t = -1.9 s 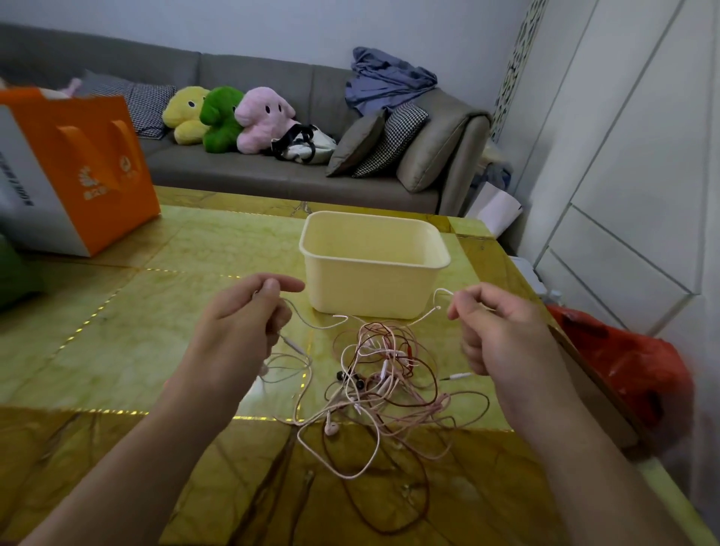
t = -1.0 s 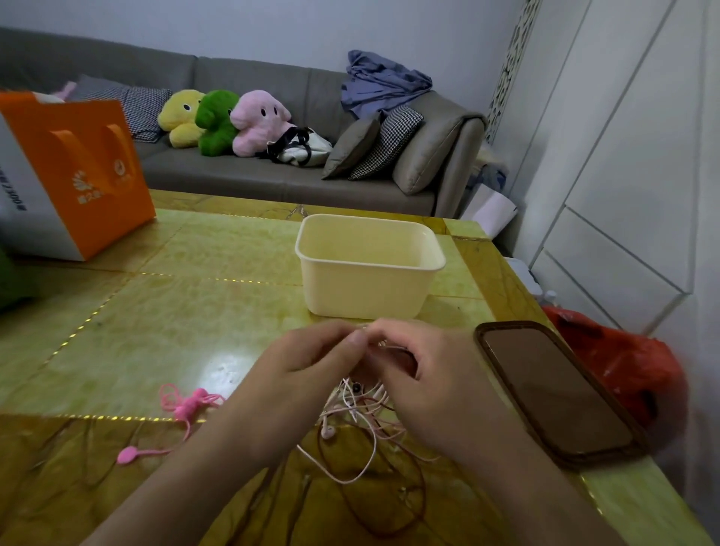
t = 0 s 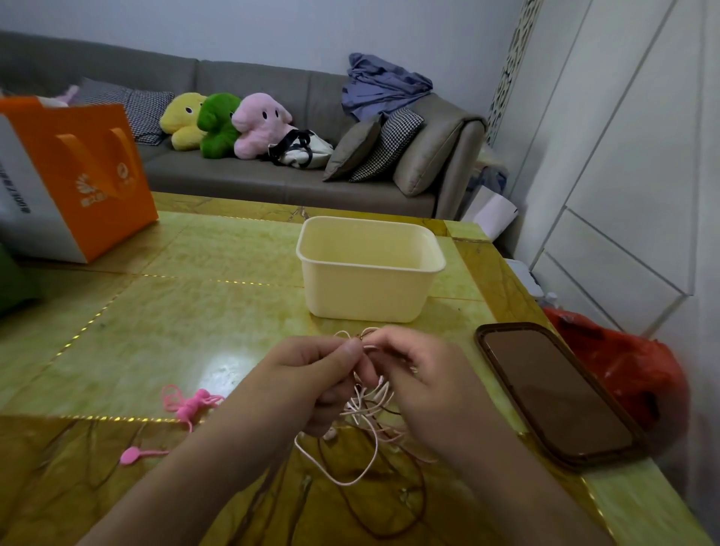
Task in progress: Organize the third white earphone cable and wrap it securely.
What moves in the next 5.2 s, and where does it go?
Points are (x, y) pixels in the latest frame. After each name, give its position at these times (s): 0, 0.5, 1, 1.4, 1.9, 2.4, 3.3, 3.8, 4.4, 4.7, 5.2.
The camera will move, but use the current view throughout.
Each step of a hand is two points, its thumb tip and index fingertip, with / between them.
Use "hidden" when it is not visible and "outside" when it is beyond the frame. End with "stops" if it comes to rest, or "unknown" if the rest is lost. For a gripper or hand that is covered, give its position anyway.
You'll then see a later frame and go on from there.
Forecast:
white earphones: (356, 343) (322, 330) (351, 377) (335, 343) (344, 388) (327, 337) (356, 387) (328, 337) (327, 326) (348, 362) (332, 332)
left hand: (368, 346)/(367, 388) (326, 339)/(354, 303) (351, 365)/(376, 382) (339, 334)/(361, 327) (353, 353)/(372, 387) (324, 335)/(342, 328) (358, 378)/(374, 397) (323, 329)/(344, 326) (322, 323)/(345, 315) (344, 359)/(360, 382) (330, 335)/(361, 327)
right hand: (378, 353)/(358, 359) (352, 357)/(351, 379) (369, 352)/(376, 376) (342, 369)/(344, 393) (372, 351)/(380, 369) (342, 384)/(352, 408) (373, 347)/(379, 377) (341, 386)/(346, 409) (347, 370)/(347, 405) (354, 371)/(357, 398) (351, 358)/(348, 387)

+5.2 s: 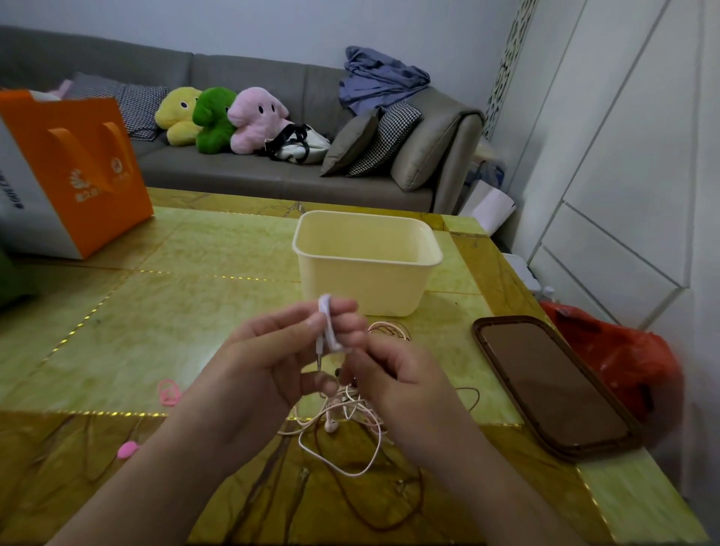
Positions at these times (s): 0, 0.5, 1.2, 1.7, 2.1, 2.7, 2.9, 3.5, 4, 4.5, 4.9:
white earphones: (327, 325) (334, 372) (337, 327) (316, 352) (333, 357) (341, 341) (343, 344) (344, 349) (293, 377) (213, 324) (223, 328)
pink cable tie: (128, 449) (128, 449) (128, 449) (128, 449) (128, 449) (128, 449) (128, 449) (128, 449) (128, 449) (128, 449) (26, 453)
left hand: (325, 328)/(356, 320) (343, 327)/(358, 383) (331, 328)/(353, 310) (317, 309)/(345, 331) (328, 317)/(334, 350) (324, 316)/(345, 343) (327, 322)/(345, 325) (332, 336)/(337, 331) (290, 345)/(299, 340) (197, 297)/(205, 291) (209, 303)/(217, 297)
right hand: (347, 351)/(344, 379) (365, 341)/(368, 363) (342, 355)/(351, 369) (354, 349)/(336, 345) (336, 362)/(345, 363) (361, 337)/(365, 343) (362, 341)/(368, 346) (358, 348)/(363, 348) (317, 364)/(308, 357) (182, 408)/(179, 415) (176, 408)/(197, 402)

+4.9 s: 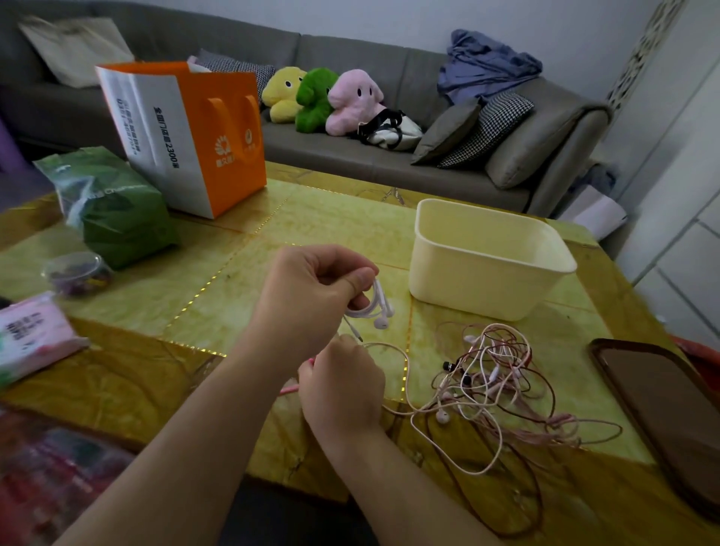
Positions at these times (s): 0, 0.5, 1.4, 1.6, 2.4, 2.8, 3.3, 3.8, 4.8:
white earphones: (371, 303) (373, 306) (379, 310) (379, 310) (418, 321) (465, 364) (478, 374) (487, 366) (494, 360)
pink cable tie: (290, 388) (296, 395) (298, 400) (299, 401) (486, 424) (485, 352) (524, 379) (529, 379) (523, 372)
left hand: (361, 277)/(370, 272) (362, 280)/(372, 276) (370, 284)/(379, 282) (370, 284)/(379, 282) (413, 297)/(422, 292) (473, 331)/(486, 327) (483, 343)/(509, 340) (485, 345)/(509, 336) (480, 349)/(493, 341)
right hand: (300, 368)/(320, 366) (297, 361)/(312, 363) (304, 372)/(317, 381) (311, 374)/(319, 386) (444, 353)/(453, 359) (480, 351)/(498, 362) (489, 354)/(508, 350) (494, 349)/(503, 366) (488, 353)/(497, 352)

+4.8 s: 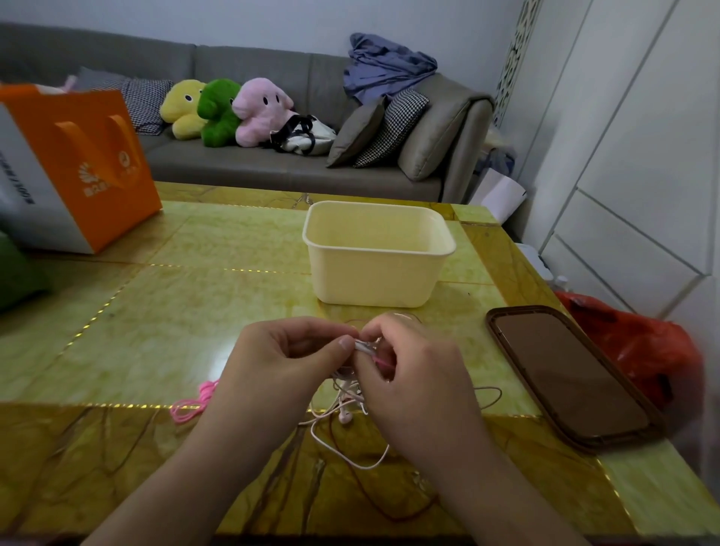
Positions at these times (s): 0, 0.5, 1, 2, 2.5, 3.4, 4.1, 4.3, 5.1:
white earphones: (359, 355) (368, 361) (377, 368) (370, 364) (364, 352) (371, 378) (377, 382) (381, 376) (368, 374)
pink cable tie: (380, 361) (366, 349) (375, 338) (367, 342) (355, 341) (370, 344) (379, 344) (384, 340) (379, 338)
left hand: (346, 346)/(357, 335) (353, 354)/(362, 342) (358, 348)/(370, 336) (356, 344)/(366, 330) (344, 338)/(350, 326) (361, 353)/(372, 341) (367, 359)/(373, 328) (366, 355)/(377, 342) (357, 347)/(364, 339)
right hand: (353, 349)/(361, 346) (395, 340)/(385, 340) (372, 340)/(382, 339) (377, 359)/(362, 348) (354, 352)/(363, 326) (368, 349)/(376, 351) (374, 349)/(378, 341) (384, 340)/(388, 342) (373, 354)/(379, 340)

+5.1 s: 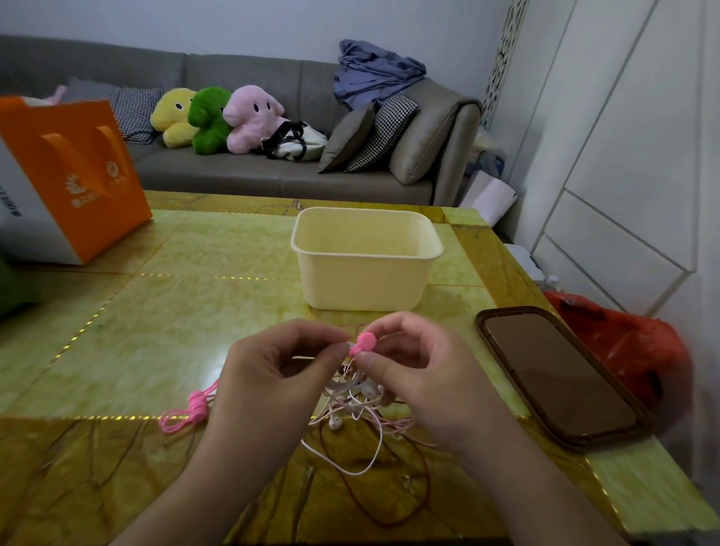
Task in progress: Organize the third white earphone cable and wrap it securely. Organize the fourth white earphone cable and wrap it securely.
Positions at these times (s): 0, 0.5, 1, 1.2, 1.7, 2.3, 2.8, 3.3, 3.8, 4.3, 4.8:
white earphones: (353, 379) (412, 323) (416, 258) (405, 267) hidden hidden hidden hidden hidden hidden hidden
pink cable tie: (363, 343) (437, 310) (434, 254) (408, 255) hidden hidden hidden hidden hidden hidden hidden
tangled bunch of earphones: (367, 412) (367, 412) (367, 412) (367, 412) (367, 412) (367, 412) (380, 379) (382, 383) (382, 383) (394, 388) (391, 382)
left hand: (342, 353)/(348, 345) (335, 274)/(323, 236) (325, 309)/(321, 311) (324, 307)/(320, 308) (332, 308)/(313, 253) (356, 427)/(349, 417) (379, 397)/(366, 391) (362, 381)/(362, 398) (375, 362)/(377, 359) (390, 367)/(383, 375) (374, 329)/(383, 337)
right hand: (358, 359)/(364, 345) (430, 314)/(437, 314) (429, 257)/(436, 252) (405, 259)/(417, 234) (445, 321)/(433, 308) (430, 375)/(396, 377) (422, 414)/(383, 429) (392, 360)/(387, 356) (384, 373)/(386, 376) (403, 375)/(386, 372) (387, 363)/(404, 357)

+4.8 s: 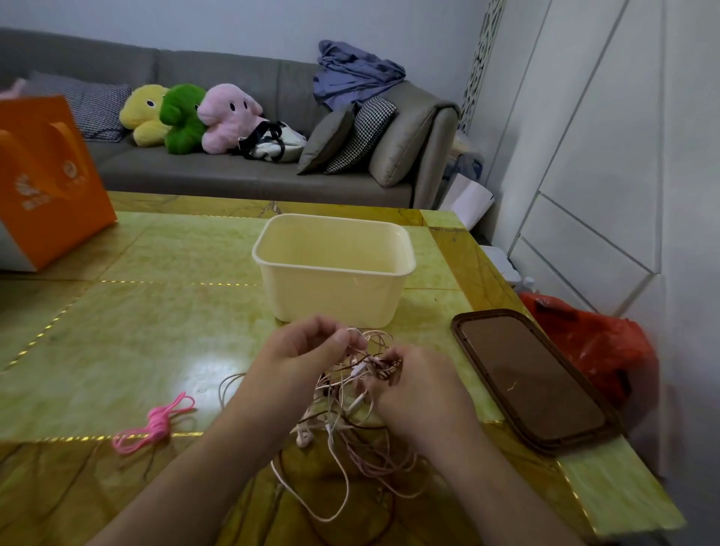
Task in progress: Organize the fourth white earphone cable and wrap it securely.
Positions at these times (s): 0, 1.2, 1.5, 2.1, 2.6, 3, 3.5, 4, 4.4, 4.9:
tangled bunch of earphones: (351, 400) (341, 405) (340, 399) (329, 413) (328, 416) (332, 407) (327, 406) (326, 407) (332, 411) (326, 421)
left hand: (345, 338)/(354, 346) (359, 348)/(284, 352) (320, 339)/(285, 335) (312, 363)/(274, 343) (315, 358)/(275, 337) (311, 334)/(278, 341) (314, 332)/(281, 336) (317, 323)/(281, 330) (319, 314)/(279, 333) (328, 328)/(295, 336)
right hand: (360, 372)/(378, 364) (359, 363)/(356, 350) (378, 351)/(376, 339) (347, 372)/(331, 318) (327, 372)/(325, 365) (359, 336)/(365, 347) (356, 355)/(350, 343) (364, 336)/(382, 355) (400, 318)/(419, 333) (319, 381)/(321, 346)

